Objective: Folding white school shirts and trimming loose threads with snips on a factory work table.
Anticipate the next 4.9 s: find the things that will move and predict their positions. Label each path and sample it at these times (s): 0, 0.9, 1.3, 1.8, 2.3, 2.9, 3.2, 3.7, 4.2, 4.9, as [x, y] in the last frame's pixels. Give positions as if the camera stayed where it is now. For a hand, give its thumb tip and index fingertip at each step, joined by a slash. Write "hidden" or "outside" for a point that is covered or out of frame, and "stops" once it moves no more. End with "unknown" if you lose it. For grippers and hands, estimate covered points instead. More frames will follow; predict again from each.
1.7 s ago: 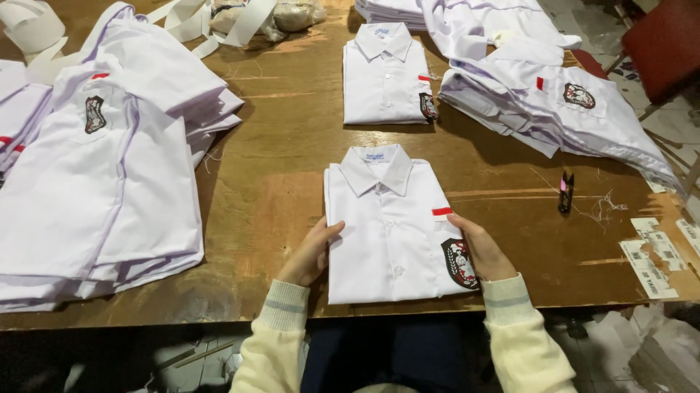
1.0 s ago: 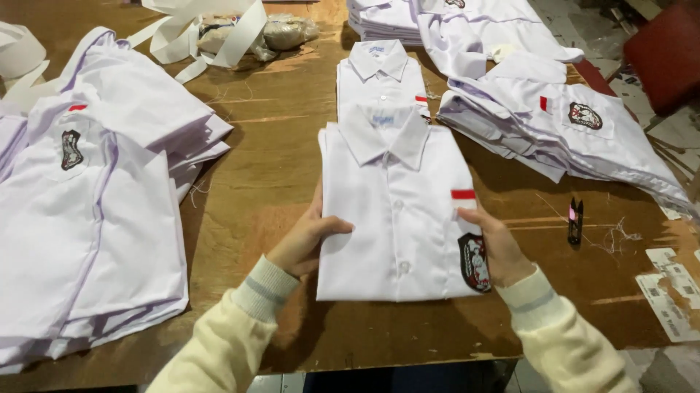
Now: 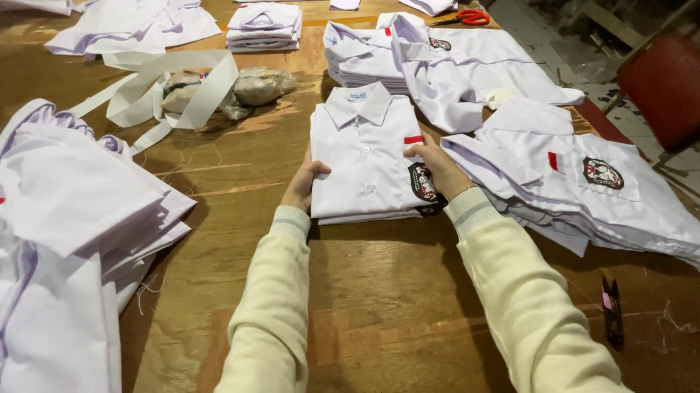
unbuttoned white short-sleeved school shirt: [60, 246] [60, 246] [60, 246] [60, 246] [60, 246] [60, 246] [80, 262] [139, 272] [169, 277] [244, 235]
left hand: [330, 169]/[315, 133] [364, 120]/[356, 103] [348, 122]/[341, 103] [255, 205]/[260, 191] [36, 359]/outside [42, 364]/[17, 344] [23, 372]/[17, 359] outside outside [135, 221]/[118, 203]
right hand: [403, 152]/[414, 128] [371, 114]/[376, 101] [378, 119]/[384, 104] [351, 130]/[345, 119] [70, 333]/[54, 310] [106, 352]/[83, 333] [100, 333]/[84, 316] [88, 245]/[92, 248] [110, 255]/[119, 254] [53, 237]/[68, 213]

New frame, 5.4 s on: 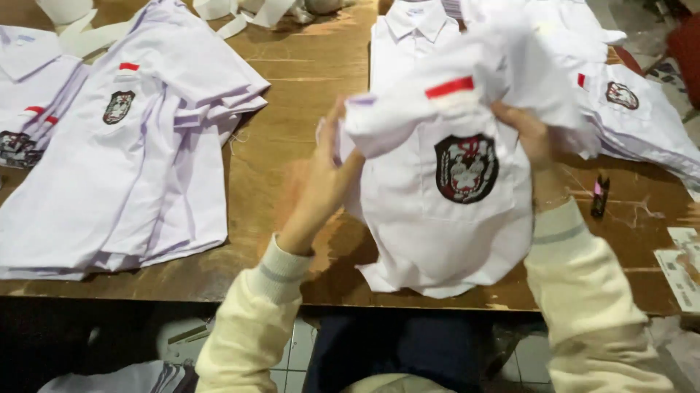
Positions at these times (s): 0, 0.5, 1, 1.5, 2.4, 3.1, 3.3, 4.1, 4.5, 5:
unbuttoned white short-sleeved school shirt: [448, 175] [445, 234] [434, 230] [432, 236] [465, 223] hidden hidden [431, 185] [414, 236] [420, 207]
left hand: [358, 147]/[326, 98] [374, 207]/[364, 177] [360, 141]/[355, 139] [377, 175]/[368, 157] [434, 148]/[437, 97] unknown
right hand: [491, 92]/[485, 86] [499, 212]/[487, 217] [507, 162]/[510, 156] [448, 145]/[461, 136] [547, 98]/[534, 93] unknown

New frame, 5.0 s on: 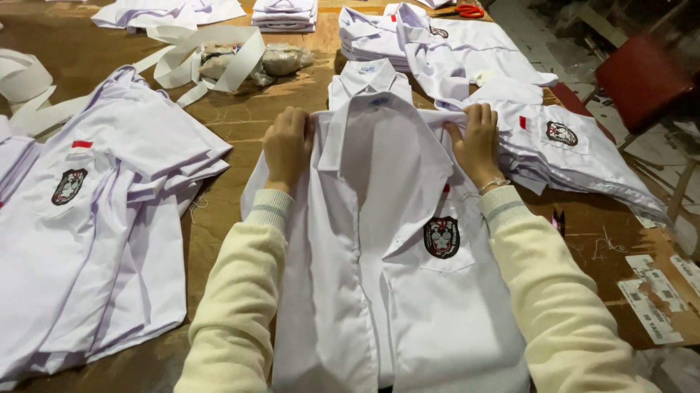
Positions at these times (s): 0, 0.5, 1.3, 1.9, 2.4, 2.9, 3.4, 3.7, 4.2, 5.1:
unbuttoned white short-sleeved school shirt: [388, 251] [384, 254] [390, 264] [389, 266] [383, 259] [392, 256] [391, 258] [390, 258] [384, 257] [384, 261]
left hand: [315, 121]/[306, 123] [333, 165]/[334, 154] [372, 209]/[364, 187] [413, 213]/[401, 191] [389, 205]/[380, 185] [376, 202]/[376, 194] [348, 181]/[350, 169] [258, 194]/[235, 198] [222, 186]/[203, 188] [211, 183]/[198, 170]
right hand: [442, 129]/[461, 116] [426, 172]/[430, 150] [406, 357]/[400, 326] [398, 373]/[392, 329] [513, 231]/[523, 212] [516, 167]/[528, 165] [515, 182]/[539, 164] [514, 184]/[541, 159] [516, 190]/[539, 164] [525, 185]/[545, 165]

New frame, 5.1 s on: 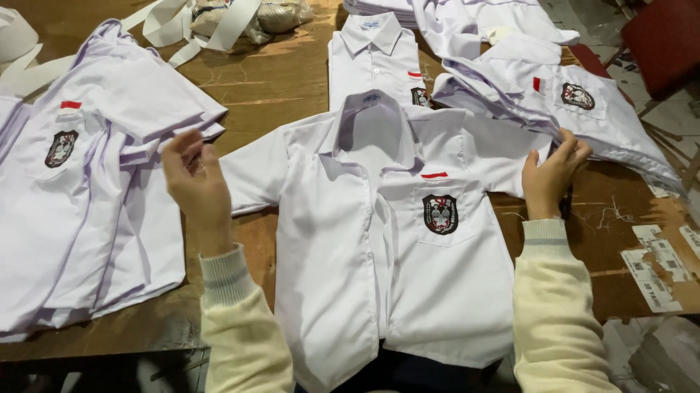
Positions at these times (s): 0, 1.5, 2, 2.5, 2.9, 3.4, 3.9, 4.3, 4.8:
left hand: [202, 147]/[187, 133] [336, 170]/[334, 177] [352, 165]/[358, 150] [363, 182]/[357, 150] [360, 182]/[364, 160] [368, 183]/[363, 159] stops
right hand: [537, 154]/[560, 133] [367, 336]/[389, 325] [371, 350]/[391, 353] [385, 355]/[396, 350] [378, 168]/[370, 162] [367, 168]/[371, 163] [380, 155]/[383, 157] [361, 165]/[364, 166] [360, 174]/[365, 170]

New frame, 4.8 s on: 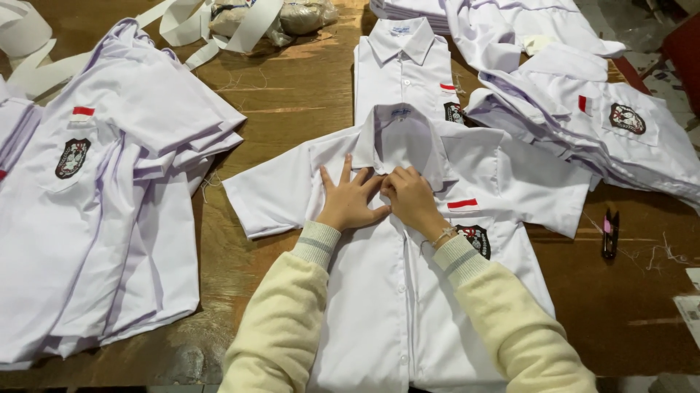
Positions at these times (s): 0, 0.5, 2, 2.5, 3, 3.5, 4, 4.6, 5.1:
left hand: [393, 209]/[384, 181] [393, 208]/[386, 179] [390, 207]/[383, 178] [388, 208]/[382, 177] [388, 206]/[382, 178] [388, 208]/[382, 178] [385, 209]/[368, 189] [398, 207]/[397, 201] [427, 184]/[423, 180]
right hand: [382, 193]/[388, 189] [422, 154]/[420, 163] outside outside outside outside [499, 146]/[513, 117] [412, 316]/[414, 303] [424, 346]/[417, 336]

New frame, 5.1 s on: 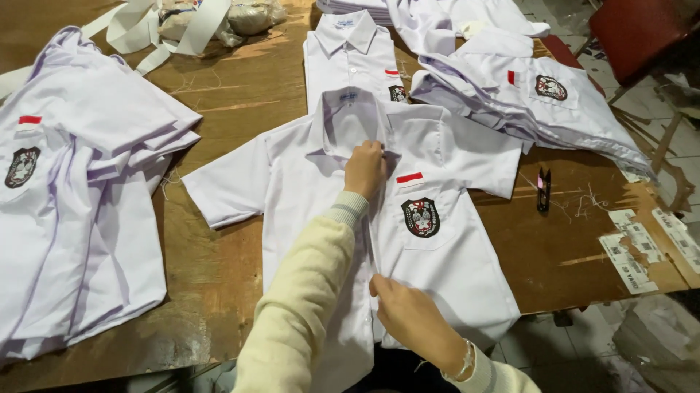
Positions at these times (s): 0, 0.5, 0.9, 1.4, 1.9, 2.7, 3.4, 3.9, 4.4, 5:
left hand: [384, 161]/[380, 158] [375, 153]/[356, 117] [436, 116]/[428, 104] [439, 102]/[431, 104] [440, 106]/[430, 104] [428, 236]/[433, 209] [429, 239]/[441, 208] stops
right hand: [388, 303]/[381, 295] [416, 306]/[419, 287] [485, 311]/[506, 290] [511, 331]/[511, 341] [519, 359]/[521, 351] [423, 211]/[431, 180] [438, 191]/[441, 186] [442, 194]/[446, 183] [445, 183]/[447, 183] [439, 192]/[443, 188]

